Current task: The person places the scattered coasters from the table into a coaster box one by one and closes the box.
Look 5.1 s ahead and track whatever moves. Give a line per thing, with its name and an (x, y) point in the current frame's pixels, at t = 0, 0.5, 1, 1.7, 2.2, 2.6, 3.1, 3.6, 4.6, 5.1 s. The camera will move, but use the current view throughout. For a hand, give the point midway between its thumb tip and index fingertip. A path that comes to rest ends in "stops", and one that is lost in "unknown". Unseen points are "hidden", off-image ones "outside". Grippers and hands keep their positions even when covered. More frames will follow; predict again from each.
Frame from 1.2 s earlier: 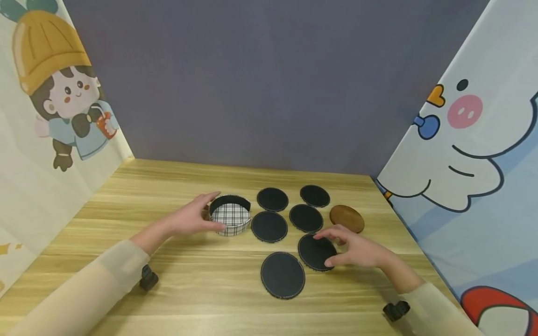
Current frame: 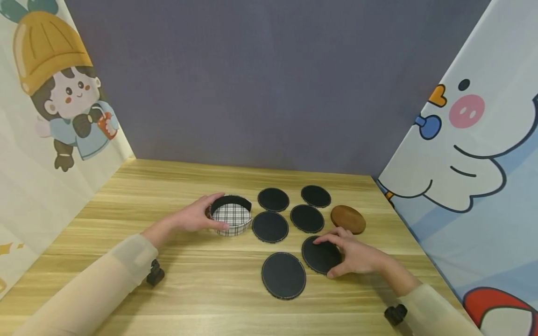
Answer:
black round coaster: (322, 255) (323, 256) (323, 255) (315, 239) (300, 234) (290, 227) (276, 216) (263, 211) (238, 211) (232, 212)
right hand: (324, 261) (325, 262) (326, 263) (316, 246) (300, 239) (290, 231) (275, 219) (262, 213) (238, 213) (232, 215)

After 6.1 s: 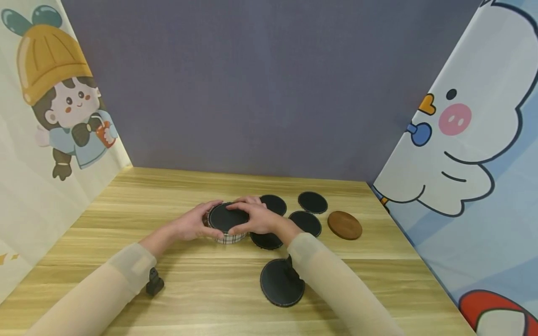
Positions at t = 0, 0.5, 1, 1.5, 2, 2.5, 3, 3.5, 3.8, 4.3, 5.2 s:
right hand: (228, 220) (228, 220) (233, 219) (256, 228) (278, 259) (285, 282) (290, 279) (298, 280) (297, 281) (292, 290) (290, 287)

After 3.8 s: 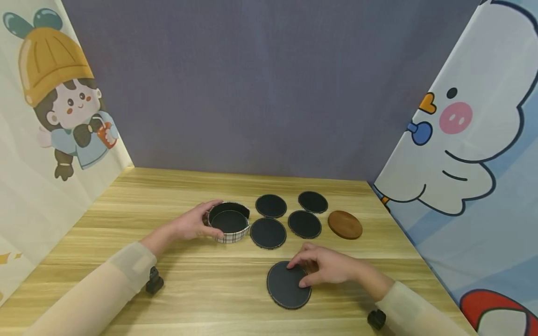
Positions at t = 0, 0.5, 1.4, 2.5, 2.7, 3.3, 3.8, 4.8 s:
black round coaster: (288, 285) (289, 284) (288, 279) (279, 250) (276, 246) (263, 232) (256, 221) (234, 217)
right hand: (296, 280) (292, 289) (290, 286) (280, 256) (277, 251) (263, 235) (255, 222) (235, 218)

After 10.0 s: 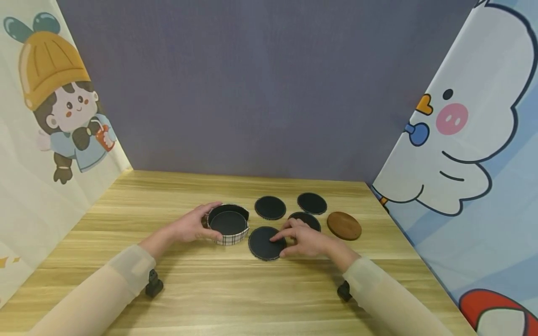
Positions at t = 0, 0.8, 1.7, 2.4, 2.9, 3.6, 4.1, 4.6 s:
black round coaster: (267, 243) (267, 242) (267, 243) (269, 241) (268, 237) (266, 230) (258, 224) (245, 220)
right hand: (278, 251) (271, 245) (264, 250) (265, 246) (266, 242) (262, 236) (254, 229) (242, 224)

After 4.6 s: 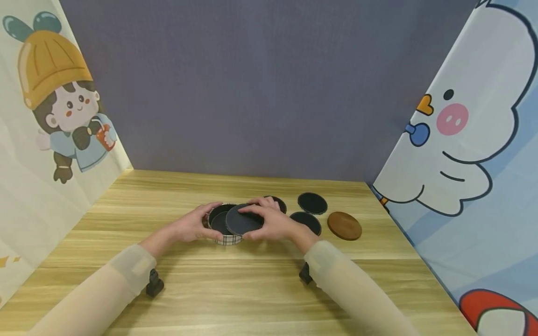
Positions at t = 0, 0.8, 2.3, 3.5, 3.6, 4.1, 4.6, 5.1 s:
black round coaster: (245, 220) (231, 219) stops
right hand: (242, 225) (228, 222) (226, 223) (233, 221) (238, 220) (272, 225) (301, 226) (311, 232)

